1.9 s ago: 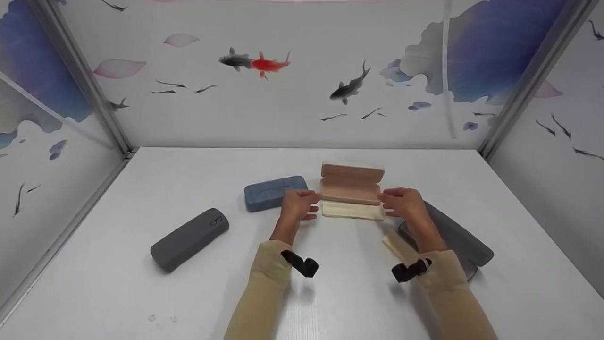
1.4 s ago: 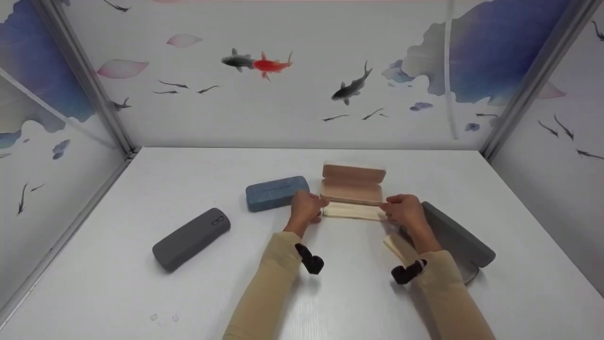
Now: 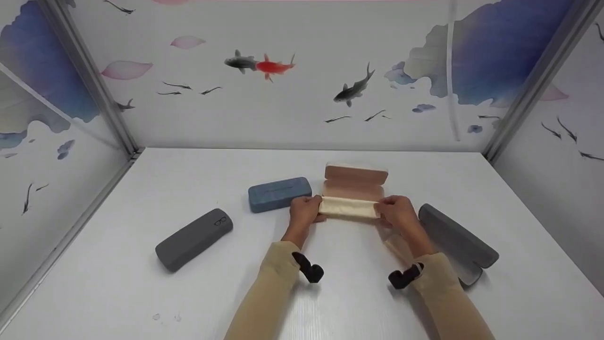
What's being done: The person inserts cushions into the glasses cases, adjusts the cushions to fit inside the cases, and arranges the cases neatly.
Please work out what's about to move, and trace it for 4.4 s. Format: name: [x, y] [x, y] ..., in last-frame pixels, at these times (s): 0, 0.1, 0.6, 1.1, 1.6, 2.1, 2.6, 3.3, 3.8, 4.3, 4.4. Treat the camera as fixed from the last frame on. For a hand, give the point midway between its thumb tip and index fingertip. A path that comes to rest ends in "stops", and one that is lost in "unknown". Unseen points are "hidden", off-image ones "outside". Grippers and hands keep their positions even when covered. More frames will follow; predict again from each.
folded cream cloth cushion: [349, 208] [349, 207] [349, 202] [351, 197] [353, 190] [354, 189] [355, 192] stops
left hand: [325, 200] [324, 200] [326, 194] [330, 191] [331, 183] [330, 181] [330, 184] [330, 181] [330, 156] [331, 161] [332, 162]
right hand: [379, 205] [379, 203] [380, 197] [382, 193] [383, 185] [383, 186] [383, 188] [384, 189] [397, 170] [390, 166] [390, 167]

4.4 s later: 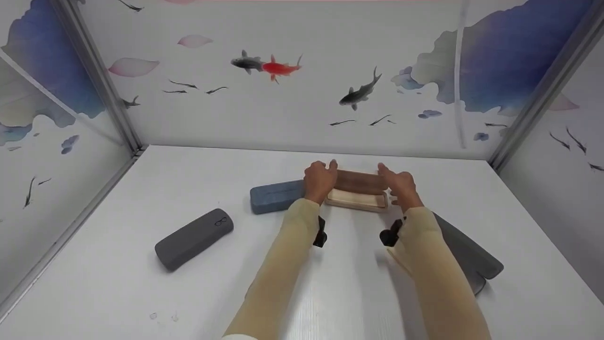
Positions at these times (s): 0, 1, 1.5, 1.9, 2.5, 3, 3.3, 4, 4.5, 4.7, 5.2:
left hand: [335, 166] [339, 169] [336, 173] [339, 178] [337, 180] [340, 187] [339, 188] [335, 193] [334, 196] [334, 196] [338, 198]
right hand: [394, 173] [386, 177] [382, 184] [385, 185] [384, 189] [384, 192] [383, 193] [389, 194] stops

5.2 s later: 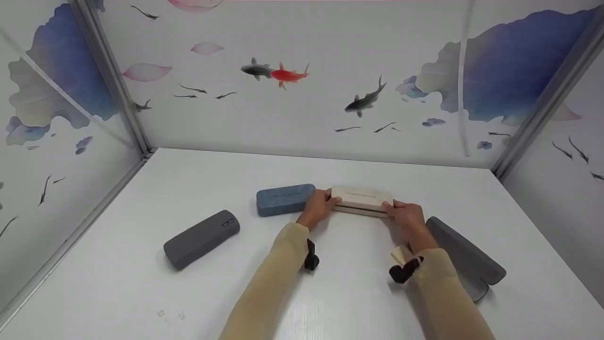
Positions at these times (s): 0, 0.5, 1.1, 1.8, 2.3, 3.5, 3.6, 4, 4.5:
folded cream cloth cushion: [402, 255] [402, 255] [402, 255] [402, 255] [402, 255] [430, 282] stops
left hand: [343, 203] [344, 201] [344, 194] [367, 192] [391, 212] [403, 247] [404, 247] [403, 252] [404, 255]
right hand: [392, 204] [391, 205] [393, 202] [407, 202] [438, 230] [459, 301] [458, 304] [456, 310] [455, 310]

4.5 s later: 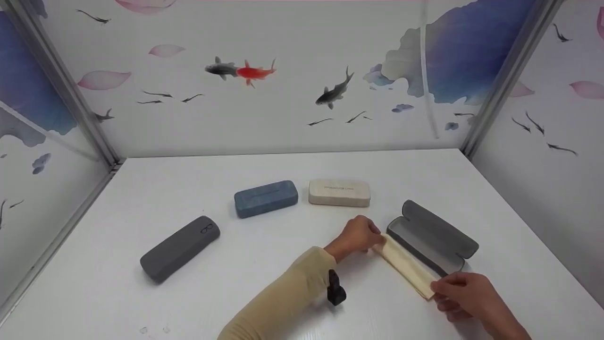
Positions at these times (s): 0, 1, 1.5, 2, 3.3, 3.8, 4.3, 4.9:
folded cream cloth cushion: [408, 267] [420, 249] [424, 242] [426, 241] [427, 247] stops
left hand: [384, 240] [395, 220] [398, 213] [403, 213] [401, 221] [398, 201] [407, 201] [412, 206]
right hand: [436, 287] [452, 261] [450, 259] [455, 259] [459, 261] [471, 247] [486, 231] [472, 238]

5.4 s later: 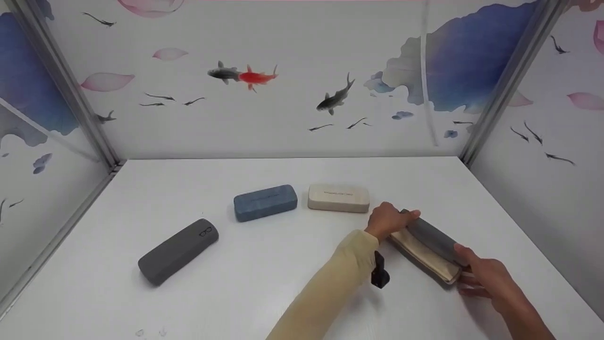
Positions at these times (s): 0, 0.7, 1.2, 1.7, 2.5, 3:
left hand: [411, 217] [410, 220] [411, 223] [407, 222] [404, 226] [401, 231]
right hand: [467, 253] [461, 255] [460, 257] [457, 259] [455, 260] [451, 266]

